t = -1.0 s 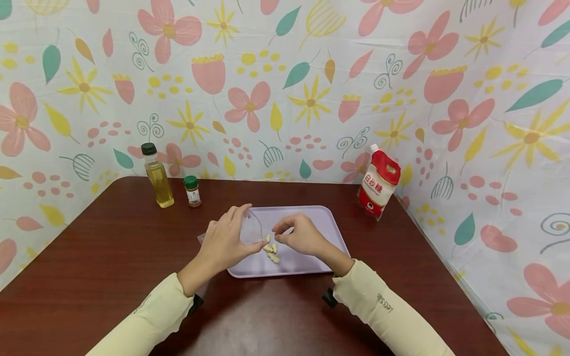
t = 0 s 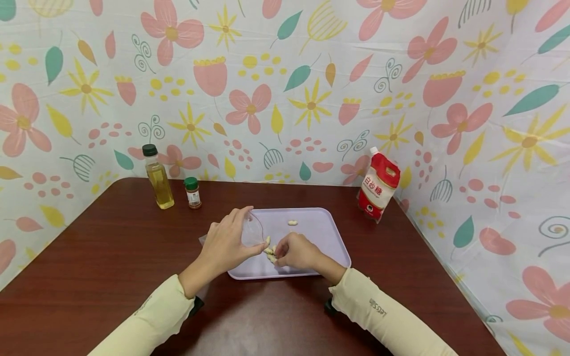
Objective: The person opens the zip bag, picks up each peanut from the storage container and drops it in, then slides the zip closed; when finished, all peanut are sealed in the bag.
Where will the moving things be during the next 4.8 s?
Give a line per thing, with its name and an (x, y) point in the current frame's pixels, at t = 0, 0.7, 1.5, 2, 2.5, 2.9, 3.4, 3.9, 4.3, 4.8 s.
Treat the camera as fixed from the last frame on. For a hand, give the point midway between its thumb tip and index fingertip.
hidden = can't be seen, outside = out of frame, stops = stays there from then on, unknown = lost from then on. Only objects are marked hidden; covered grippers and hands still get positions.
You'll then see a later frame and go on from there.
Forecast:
peanut in shell: (273, 259) (275, 256) (280, 240) (280, 230) (267, 224) (250, 241) hidden hidden hidden hidden
right hand: (284, 262) (286, 258) (290, 242) (291, 232) (279, 226) (269, 226) (280, 228) (283, 241) (283, 248) (283, 252)

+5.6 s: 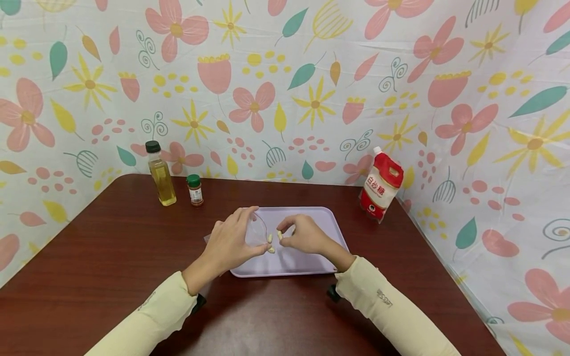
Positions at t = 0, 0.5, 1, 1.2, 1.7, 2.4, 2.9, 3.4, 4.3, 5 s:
peanut in shell: (280, 234) (276, 222) (264, 222) (260, 224) hidden hidden hidden hidden hidden hidden
peanut in shell: (272, 250) (272, 250) (272, 250) (272, 250) (272, 250) (272, 250) (272, 250) (270, 247) (272, 241) (277, 222)
right hand: (288, 237) (284, 225) (272, 225) (269, 225) (276, 222) (278, 239) (278, 247) (277, 249) (281, 242) (284, 225)

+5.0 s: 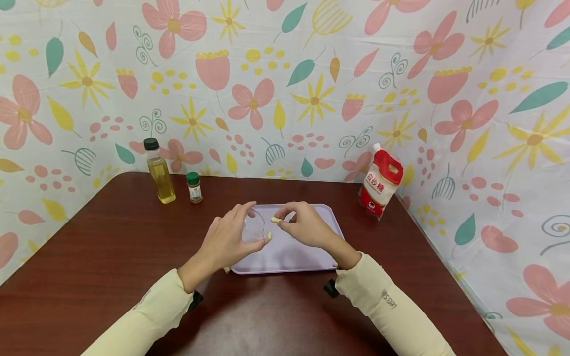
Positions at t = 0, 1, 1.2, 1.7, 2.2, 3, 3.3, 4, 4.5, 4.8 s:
peanut in shell: (269, 235) (269, 235) (269, 235) (269, 235) (269, 235) (270, 236) (270, 235) (271, 234) (275, 220) (272, 216)
right hand: (284, 223) (266, 222) (269, 221) (274, 215) (276, 218) (279, 233) (279, 238) (280, 236) (282, 223) (279, 218)

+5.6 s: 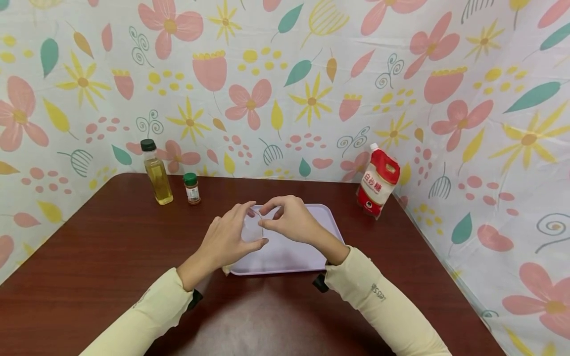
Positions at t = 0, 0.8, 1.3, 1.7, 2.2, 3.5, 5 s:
peanut in shell: (305, 238) (305, 238) (305, 238) (305, 238) (304, 236) (269, 216) hidden
right hand: (269, 220) (301, 225) (314, 233) (315, 239) (315, 238) (278, 218) (306, 231)

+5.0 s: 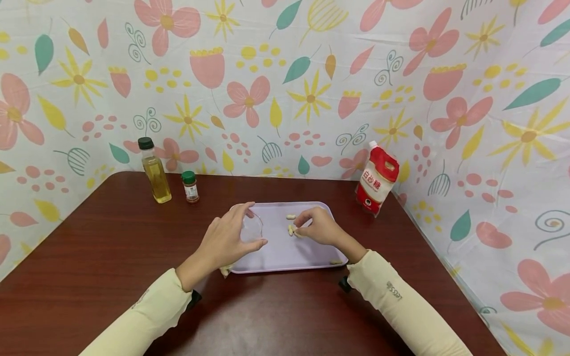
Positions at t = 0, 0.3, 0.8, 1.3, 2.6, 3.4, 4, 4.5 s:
right hand: (305, 230) (308, 233) (308, 238) (305, 233) (269, 220) (298, 222) (304, 227) (304, 230)

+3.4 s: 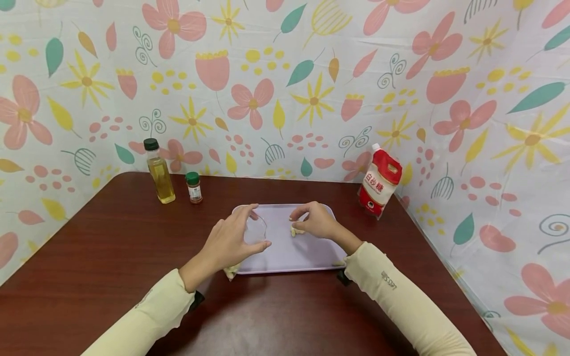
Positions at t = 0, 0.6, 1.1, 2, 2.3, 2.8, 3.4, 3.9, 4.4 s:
peanut in shell: (299, 231) (299, 231) (297, 230) (294, 223) (290, 220) (272, 218) hidden hidden hidden
right hand: (301, 223) (306, 228) (307, 232) (303, 226) (296, 223) (280, 221) (269, 218) (283, 220) (299, 223)

